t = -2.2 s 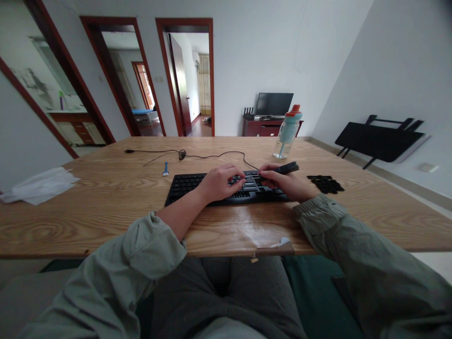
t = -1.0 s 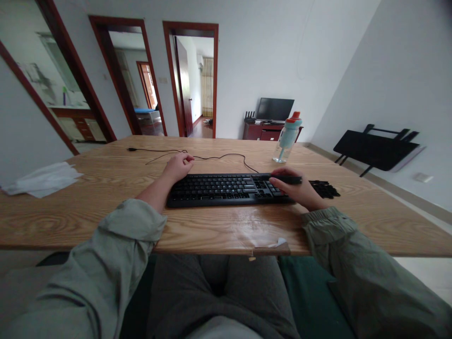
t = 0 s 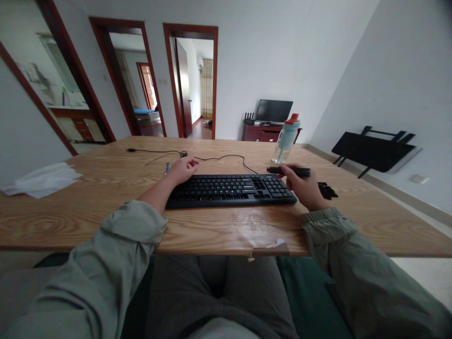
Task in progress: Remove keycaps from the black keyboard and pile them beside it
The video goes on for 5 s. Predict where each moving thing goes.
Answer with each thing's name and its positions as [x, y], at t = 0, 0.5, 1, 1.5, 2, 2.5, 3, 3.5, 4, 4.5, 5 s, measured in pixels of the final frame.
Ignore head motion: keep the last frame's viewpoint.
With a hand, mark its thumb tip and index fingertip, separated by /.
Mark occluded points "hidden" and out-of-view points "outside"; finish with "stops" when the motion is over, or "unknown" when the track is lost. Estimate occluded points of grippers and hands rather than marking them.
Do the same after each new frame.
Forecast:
black-handled prying tool: [293, 171] [295, 174] [289, 178] [285, 179] [283, 182] [289, 197] [293, 196] [282, 171] [284, 171] [279, 174] [282, 176]
right hand: [281, 166]/[281, 171] [280, 170]/[281, 175] [271, 176]/[272, 180] [269, 177]/[269, 179] [265, 182]/[268, 186] [274, 197]/[273, 195] [278, 199]/[276, 194] [270, 182]/[268, 178] [264, 179]/[265, 183] [260, 173]/[261, 183] [261, 188]/[257, 184]

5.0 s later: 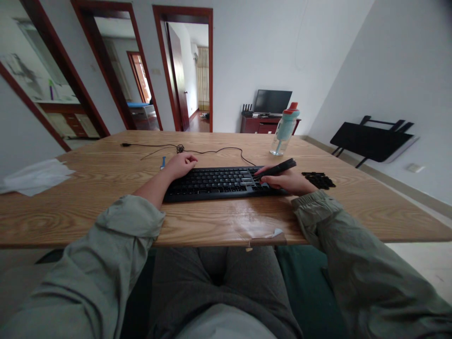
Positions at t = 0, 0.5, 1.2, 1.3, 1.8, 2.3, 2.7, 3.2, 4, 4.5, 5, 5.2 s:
black-handled prying tool: [280, 168] [277, 165] [278, 166] [279, 166] [276, 176] [278, 172] [282, 169] [280, 169] [279, 171] [275, 165] [265, 164] [266, 168]
right hand: [258, 180]/[255, 176] [256, 174]/[263, 175] [256, 175]/[262, 178] [256, 175]/[263, 179] [255, 181]/[260, 184] [257, 178]/[259, 181] [259, 174]/[263, 174] [258, 177]/[262, 182] [257, 179]/[260, 183] [254, 173]/[259, 182] [246, 172]/[250, 182] [247, 174]/[254, 186]

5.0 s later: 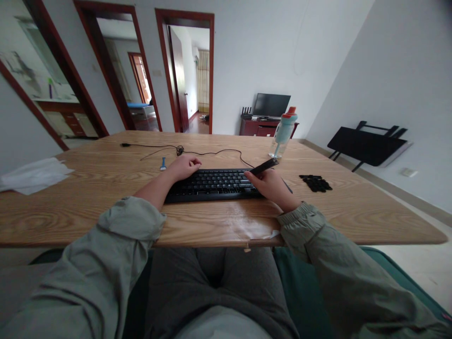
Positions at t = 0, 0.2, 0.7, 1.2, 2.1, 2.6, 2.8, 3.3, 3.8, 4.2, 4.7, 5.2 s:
black-handled prying tool: [263, 167] [264, 170] [269, 169] [280, 174] [268, 175] [288, 169] [285, 172] [283, 179] [273, 180] [269, 179] [272, 181] [286, 173]
left hand: [199, 166]/[201, 166] [200, 167]/[202, 167] [200, 167]/[202, 167] [200, 167]/[202, 167] [209, 169]/[210, 169] [240, 184]/[241, 184] [236, 182]/[237, 182] [234, 182]/[235, 183] [235, 183]/[237, 180] [236, 186]/[238, 186] stops
right hand: [245, 174]/[249, 183] [246, 176]/[253, 188] [250, 175]/[255, 185] [258, 177]/[260, 183] [249, 177]/[254, 184] [262, 171]/[261, 174] [260, 176]/[263, 179] [257, 180]/[262, 186] [250, 182]/[251, 177] [248, 187]/[244, 183] [251, 189]/[246, 185] [261, 180]/[261, 174]

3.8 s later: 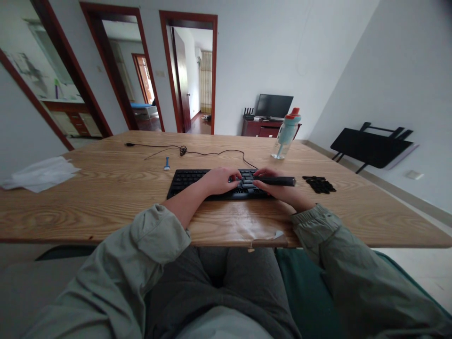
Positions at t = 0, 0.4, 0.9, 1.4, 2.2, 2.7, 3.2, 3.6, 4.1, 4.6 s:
black-handled prying tool: [276, 181] [272, 180] [275, 182] [289, 174] [281, 179] [279, 177] [279, 178] [279, 178] [276, 176] [274, 178]
left hand: [238, 183]/[240, 181] [239, 186]/[241, 186] [240, 188]/[242, 187] [240, 186]/[242, 186] [243, 187]/[244, 183] [240, 185]/[241, 186] [240, 183]/[242, 184] [240, 179]/[239, 180] [250, 186]/[247, 182] [252, 185]/[251, 177]
right hand: [253, 182]/[254, 178] [251, 187]/[248, 184] [255, 190]/[249, 186] [264, 181]/[265, 174] [256, 182]/[256, 178] [255, 182]/[255, 181] [256, 182]/[255, 178] [257, 180]/[255, 176] [258, 180]/[254, 172] [257, 183]/[252, 176]

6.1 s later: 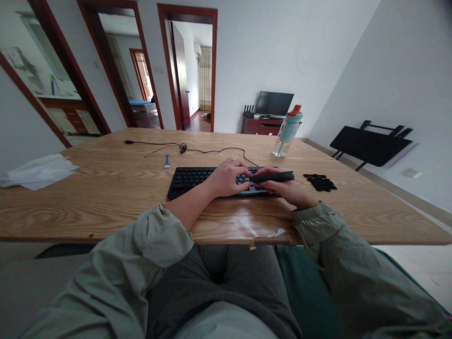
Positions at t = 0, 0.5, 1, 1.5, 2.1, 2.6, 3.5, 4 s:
black-handled prying tool: [275, 177] [275, 177] [275, 177] [276, 177] [281, 173] [283, 175] [281, 182] [284, 181]
left hand: [249, 184]/[251, 179] [248, 183]/[244, 183] [248, 184]/[246, 184] [248, 182]/[245, 181] [237, 173]/[235, 173] [246, 184]/[247, 186] [246, 185]/[246, 188] [253, 184]/[253, 183]
right hand: [259, 184]/[255, 178] [259, 184]/[254, 178] [259, 184]/[254, 178] [260, 184]/[255, 179] [261, 171]/[262, 177] [263, 175]/[263, 177] [262, 185]/[263, 186] [264, 185]/[264, 182]

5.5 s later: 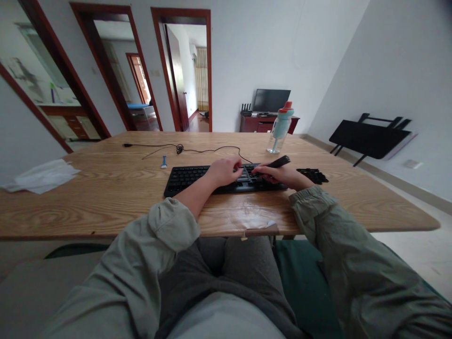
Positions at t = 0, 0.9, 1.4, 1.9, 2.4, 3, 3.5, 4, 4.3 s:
black-handled prying tool: [275, 164] [264, 159] [259, 159] [255, 159] [252, 160] [260, 160] [251, 159] stops
left hand: [241, 171]/[241, 170] [235, 173]/[237, 172] [234, 174]/[238, 175] [235, 177]/[239, 178] [237, 178]/[240, 178] [235, 177]/[240, 176] [237, 180]/[239, 178] stops
right hand: [255, 169]/[253, 173] [248, 172]/[253, 176] [246, 173]/[250, 176] [245, 173]/[248, 175] [243, 173]/[245, 174] stops

